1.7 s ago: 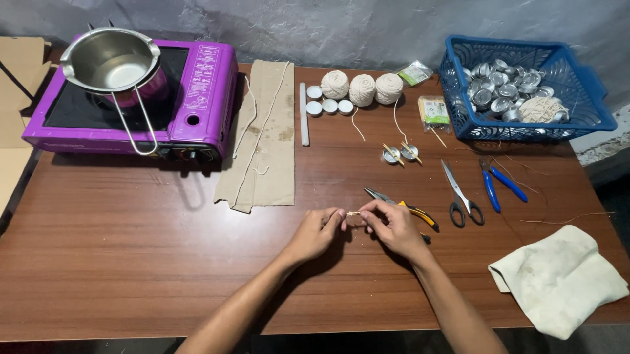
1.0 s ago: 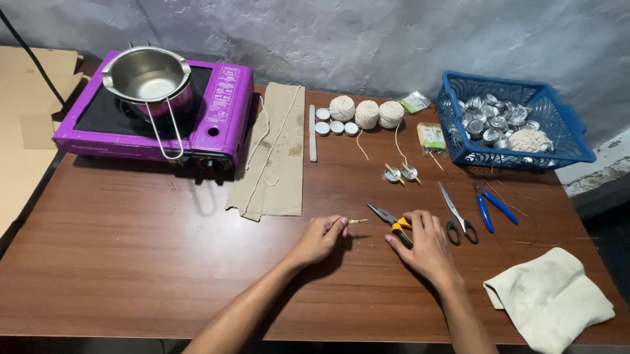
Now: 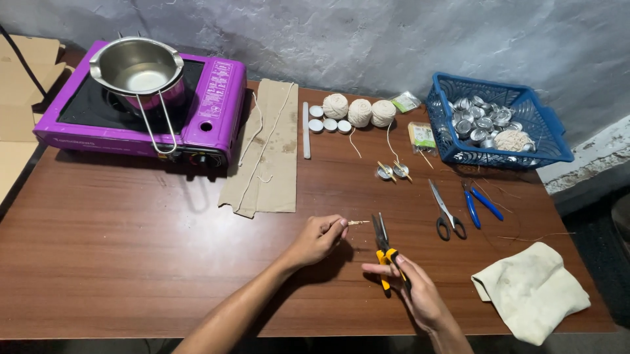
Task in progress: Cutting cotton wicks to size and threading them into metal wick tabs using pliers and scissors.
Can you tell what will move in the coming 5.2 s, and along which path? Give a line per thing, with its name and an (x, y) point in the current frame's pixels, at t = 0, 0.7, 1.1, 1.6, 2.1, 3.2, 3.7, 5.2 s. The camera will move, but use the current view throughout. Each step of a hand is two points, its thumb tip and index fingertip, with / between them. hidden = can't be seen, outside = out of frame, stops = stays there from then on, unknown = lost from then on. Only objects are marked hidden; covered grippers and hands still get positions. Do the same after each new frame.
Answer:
yellow and black needle-nose pliers: (385, 255) (375, 256) (374, 256) (373, 255) (373, 256) (373, 256) (370, 256) (405, 224)
right hand: (399, 256)/(381, 261) (387, 258)/(381, 275) (387, 257)/(369, 272) (385, 256)/(372, 273) (372, 265)/(367, 260) (367, 281)/(362, 272) (368, 279)/(355, 269) (404, 234)/(407, 215)

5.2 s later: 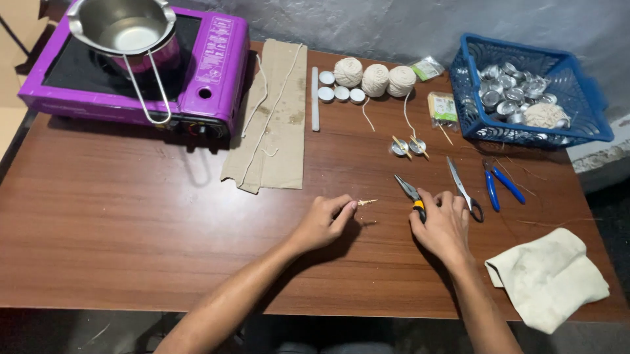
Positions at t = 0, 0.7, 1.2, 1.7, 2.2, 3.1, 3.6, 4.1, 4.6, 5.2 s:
yellow and black needle-nose pliers: (418, 204) (448, 197) stops
wire-bound toothpick holder with wick: (363, 203) (364, 207) (363, 206) (357, 197) (360, 193) (360, 191) stops
aluminium tealight cup: hidden hidden hidden hidden hidden (508, 108) (419, 147) (387, 153) (386, 147) (385, 146)
left hand: (355, 206)/(353, 216) (355, 214)/(349, 220) (357, 212)/(350, 220) (344, 197)/(342, 215) (344, 193)/(335, 213) (346, 191)/(340, 212) stops
right hand: (416, 214)/(420, 194) (374, 208)/(369, 202) (372, 206)/(370, 207) (411, 185)/(408, 177) (527, 93)/(514, 116) (503, 110)/(505, 117) (413, 157)/(419, 150) (389, 163)/(388, 158) (386, 169)/(385, 162) (390, 172)/(395, 160)

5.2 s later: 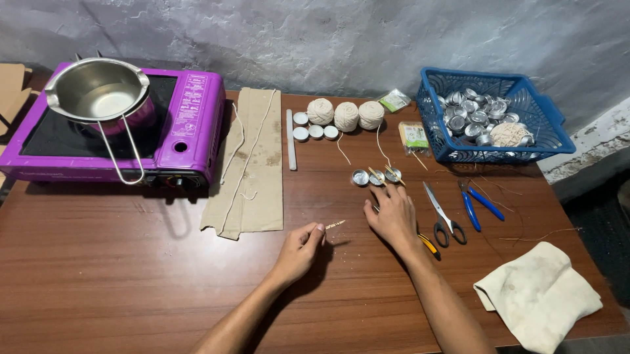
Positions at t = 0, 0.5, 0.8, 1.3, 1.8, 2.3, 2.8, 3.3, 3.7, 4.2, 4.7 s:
yellow and black needle-nose pliers: (423, 240) (423, 240) (423, 240) (423, 240) (423, 240) (423, 240) (423, 240) (423, 240) (390, 238) (402, 240) (418, 232)
wire-bound toothpick holder with wick: (333, 225) (334, 226) (334, 227) (335, 230) (357, 191) (363, 176) stops
left hand: (322, 227)/(322, 247) (324, 227)/(325, 247) (322, 227)/(322, 246) (326, 229)/(324, 248) (323, 226)/(322, 248) (326, 229)/(322, 248) (326, 229)/(323, 248) (326, 229)/(327, 248) (287, 208)/(287, 206) (244, 199)/(244, 201) (264, 205)/(260, 206)
right hand: (368, 203)/(371, 191) (357, 207)/(352, 200) (346, 227)/(343, 223) (344, 228)/(342, 226) (370, 199)/(369, 197) (375, 187)/(376, 186) (370, 186)/(371, 185) (370, 189)/(373, 188) (385, 218)/(388, 216) (405, 244)/(414, 231) (411, 239)/(429, 232)

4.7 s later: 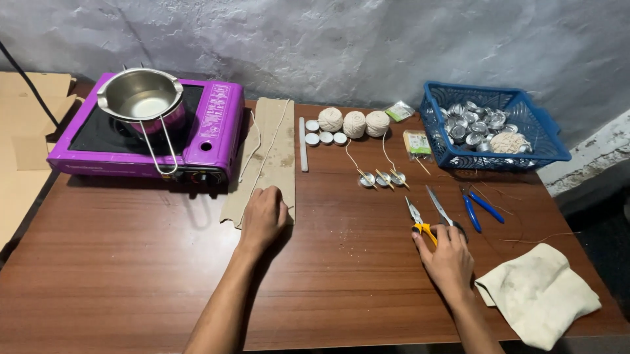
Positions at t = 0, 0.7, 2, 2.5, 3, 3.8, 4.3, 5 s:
black-handled scissors: (444, 215) (449, 219) (329, 243) (326, 238) (326, 237) (325, 237) (333, 232) (463, 209)
left hand: (279, 202)/(275, 203) (308, 211)/(309, 207) (309, 213)/(309, 211) (306, 213)/(300, 209) (305, 214)/(301, 209) (307, 215)/(302, 207) (303, 210)/(298, 203) (269, 196)/(268, 187)
right hand: (415, 238)/(433, 232) (450, 235)/(462, 235) (336, 249)/(334, 271) (331, 247)/(331, 264) (328, 249)/(331, 264) (325, 248)/(331, 264) (336, 239)/(335, 260) (463, 226)/(471, 230)

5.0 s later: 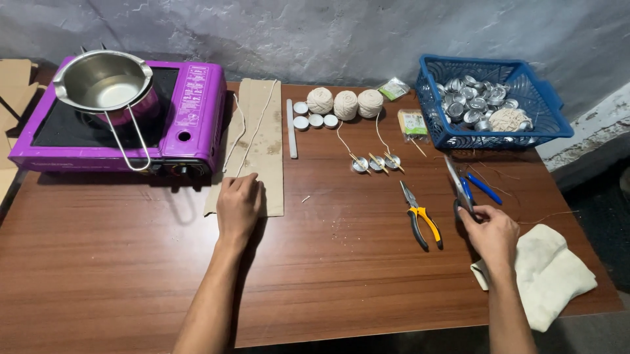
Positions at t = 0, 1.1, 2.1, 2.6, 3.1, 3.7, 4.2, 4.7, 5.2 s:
black-handled scissors: (462, 194) hidden (448, 199) stops
pair of wooden toothpicks: (419, 148) hidden (418, 143) (417, 146) (419, 141) (415, 135) (427, 153) (363, 213) (355, 206)
left hand: (258, 185)/(256, 176) (286, 192)/(284, 189) (280, 186)/(281, 186) (280, 185)/(281, 186) (280, 187)/(281, 188) (279, 187)/(280, 188) (279, 187)/(281, 187) (288, 196)/(288, 194) (294, 196)/(292, 194)
right hand: (461, 209)/(469, 212) (416, 147)/(416, 146) (420, 149)/(412, 144) (418, 147)/(415, 137) (416, 142)/(415, 140) (415, 138)/(417, 139) (431, 162)/(433, 165) (372, 214)/(373, 202) (360, 206)/(358, 202)

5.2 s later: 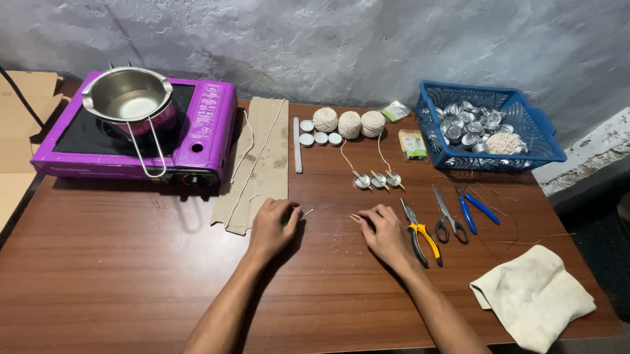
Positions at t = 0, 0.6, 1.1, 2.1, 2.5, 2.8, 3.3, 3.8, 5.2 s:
tiny straight cotton wick piece: (309, 211) (309, 211) (309, 211) (347, 200) stops
pair of wooden toothpicks: (358, 219) (355, 226) (354, 224) (358, 228) (343, 228) (340, 233) stops
left hand: (299, 209)/(297, 207) (295, 209)/(297, 207) (306, 216)/(302, 215) (335, 224)/(343, 204) (331, 228)/(333, 221) (333, 237)/(337, 232) (333, 235)/(334, 231) (336, 237)/(334, 234) (329, 225)/(334, 220)
right hand: (362, 222)/(360, 217) (360, 228)/(364, 225) (360, 229)/(361, 225) (364, 232)/(364, 228) (352, 228)/(348, 228) (346, 233)/(340, 229) stops

